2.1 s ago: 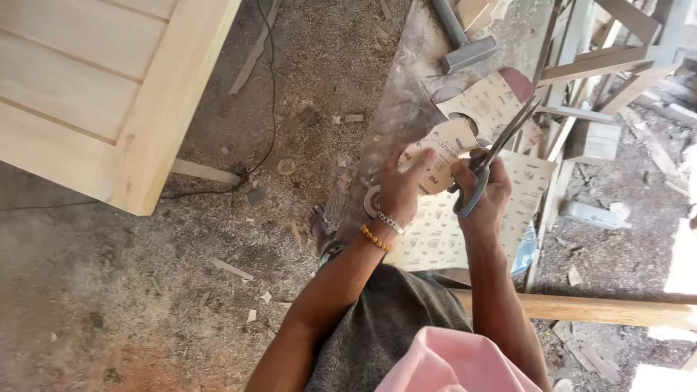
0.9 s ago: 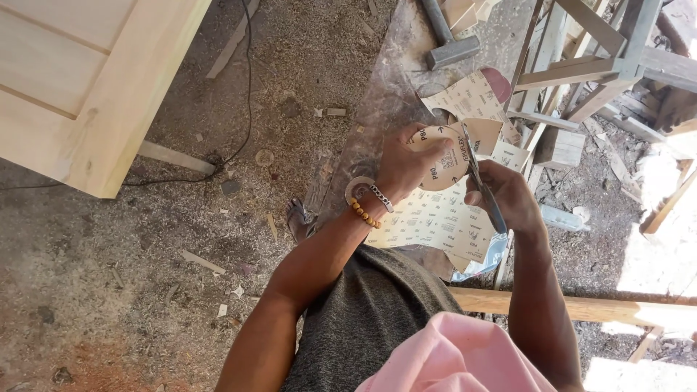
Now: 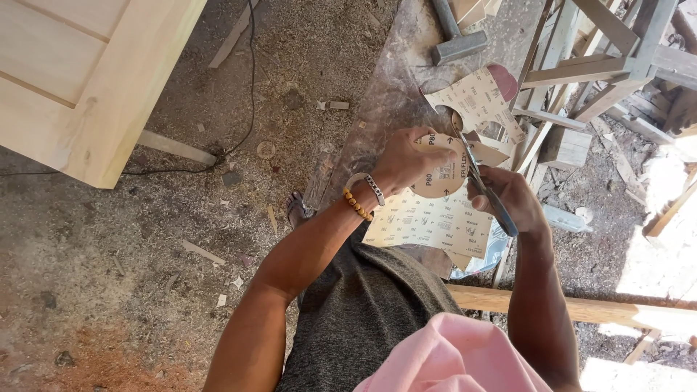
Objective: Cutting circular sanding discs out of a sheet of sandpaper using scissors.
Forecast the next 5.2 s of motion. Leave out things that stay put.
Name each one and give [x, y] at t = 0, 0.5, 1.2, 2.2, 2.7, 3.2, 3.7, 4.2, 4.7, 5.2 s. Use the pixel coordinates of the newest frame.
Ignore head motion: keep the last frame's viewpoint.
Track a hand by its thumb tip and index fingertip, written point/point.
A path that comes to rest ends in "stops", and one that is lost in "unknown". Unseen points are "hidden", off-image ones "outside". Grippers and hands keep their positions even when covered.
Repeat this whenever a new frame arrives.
large grey-handled scissors: [480, 183] [475, 183] [467, 186] [475, 161] [436, 202] [432, 207] [405, 211] [441, 199] [467, 171] [436, 206]
round sandpaper disc: [437, 166] [435, 168] [425, 175] [434, 159] [426, 145] [420, 159] [402, 180] [396, 168] hidden hidden
round sandpaper disc: hidden hidden hidden hidden hidden hidden hidden hidden [421, 180] [421, 147]
small sandpaper offcut: [489, 154] [481, 158] [474, 152] hidden hidden hidden hidden hidden hidden hidden
left hand: [452, 155]/[446, 145] [451, 160]/[444, 146] [444, 172]/[436, 153] [418, 149]/[424, 145] [411, 140]/[418, 142] [409, 151]/[412, 144] [394, 174]/[397, 166] [387, 154]/[381, 146] [407, 164]/[416, 157] [407, 138]/[414, 138]
right hand: [471, 205]/[469, 188] [473, 207]/[466, 193] [464, 214]/[458, 198] [452, 163]/[468, 150] [452, 205]/[414, 207] [450, 201]/[408, 217] [414, 199]/[390, 222] [450, 191]/[423, 201] [446, 182]/[447, 171] [431, 222]/[419, 206]

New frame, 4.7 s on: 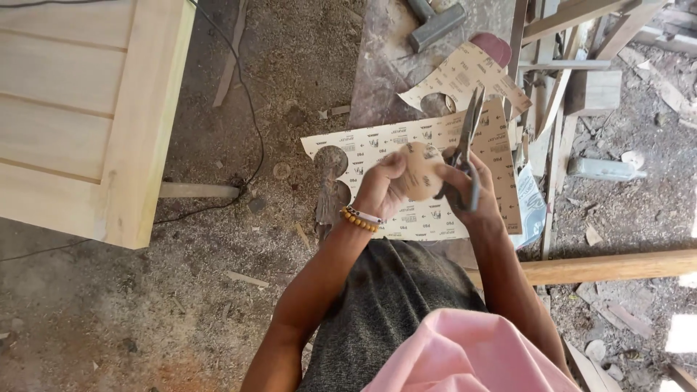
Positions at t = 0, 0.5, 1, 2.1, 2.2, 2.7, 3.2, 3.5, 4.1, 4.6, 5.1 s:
large grey-handled scissors: [463, 152] [436, 196] [442, 193] [446, 199] [449, 195] [447, 190] [443, 188] [444, 187] [444, 187] [439, 196] [439, 188]
round sandpaper disc: [419, 171] [411, 139] [425, 138] [410, 121] [408, 120] [425, 124] [426, 127] [426, 133] [429, 139] [405, 118] [416, 121]
left hand: [401, 159]/[410, 148] [394, 134]/[401, 132] [406, 130]/[412, 134] [402, 123]/[400, 113] [399, 118]/[385, 110] [419, 131]/[413, 110] [412, 125]/[414, 117] [411, 123]/[413, 113] [412, 128]/[414, 115] [398, 118]/[400, 101] [398, 114]/[405, 114]
right hand: [442, 169]/[443, 157] [432, 215]/[422, 198] [439, 216]/[428, 202] [447, 229]/[431, 205] [450, 229]/[431, 203] [449, 219]/[426, 196] [436, 210]/[428, 198] [429, 215]/[434, 197] [435, 213]/[431, 199] [433, 224]/[426, 200] [431, 215]/[426, 195]

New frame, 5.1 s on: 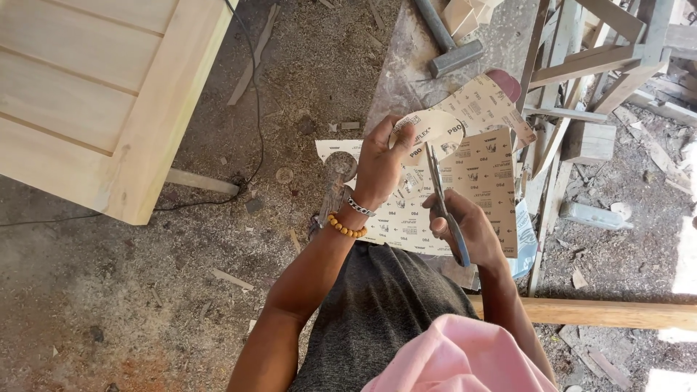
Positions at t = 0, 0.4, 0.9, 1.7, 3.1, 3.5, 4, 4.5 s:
round sandpaper disc: [429, 137] [436, 147] [437, 149] [440, 151] [434, 150] [433, 156] [421, 133] [426, 145]
left hand: [413, 128]/[420, 129] [420, 133]/[429, 132] [422, 137]/[430, 136] [420, 144]/[419, 128] [417, 140]/[424, 140] [417, 143]/[424, 139] stops

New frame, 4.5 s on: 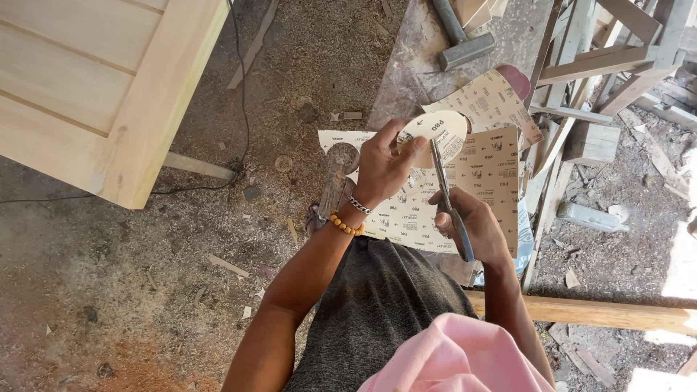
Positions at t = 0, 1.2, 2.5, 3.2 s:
round sandpaper disc: [433, 138] [445, 148] [425, 147] [433, 152]
left hand: [424, 139]/[421, 124] [424, 141]/[426, 141] [420, 142]/[419, 135] [422, 144]/[427, 147]

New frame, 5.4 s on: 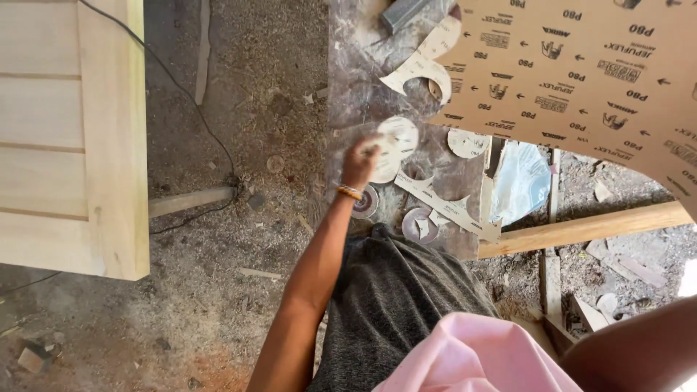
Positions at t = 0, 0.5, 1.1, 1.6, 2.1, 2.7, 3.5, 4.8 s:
large grey-handled scissors: hidden hidden [675, 195] [550, 176] [384, 179] [390, 159] [385, 163] [384, 163]
large sandpaper sheet: hidden hidden [493, 99] [436, 148] [432, 141] [431, 132] stops
round sandpaper disc: [396, 137] [384, 133] [383, 195] [367, 216] [367, 199] [372, 174] stops
left hand: [379, 147]/[382, 138] [369, 143]/[366, 137] [371, 180]/[372, 179] [357, 205]/[358, 203] [362, 190]/[358, 189] [359, 182]/[353, 180] stops

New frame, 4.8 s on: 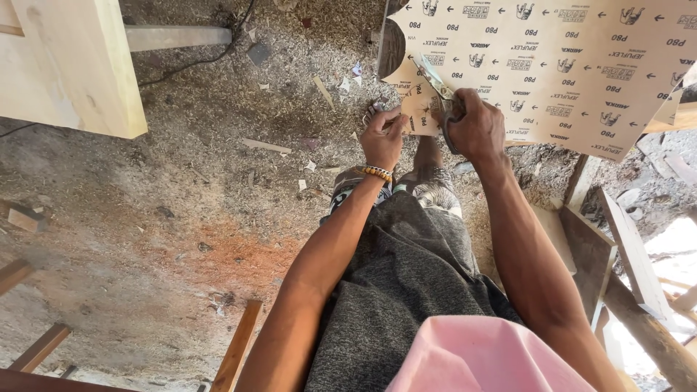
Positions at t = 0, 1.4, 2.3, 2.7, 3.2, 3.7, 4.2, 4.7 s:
large grey-handled scissors: [446, 96] [503, 158] [479, 175] [476, 173] [474, 171] [477, 172] [480, 170] [480, 167]
large sandpaper sheet: [534, 60] [490, 69] [442, 59] [443, 61] [437, 60] [435, 60] [440, 64] [451, 63]
round sandpaper disc: [426, 109] [452, 144] [453, 134] stops
left hand: [405, 117]/[400, 110] [443, 126]/[450, 128] [443, 118]/[441, 120] [446, 121]/[441, 134] [442, 120]/[437, 125] [437, 124]/[434, 134] [440, 125]/[434, 141] [444, 121]/[446, 123]
right hand: [433, 115]/[459, 98] [475, 147]/[488, 141] [479, 178]/[457, 175] [471, 171]/[457, 177] [458, 175]/[458, 175] [466, 179]/[460, 177] [463, 179]/[462, 173] [476, 174]/[466, 173]

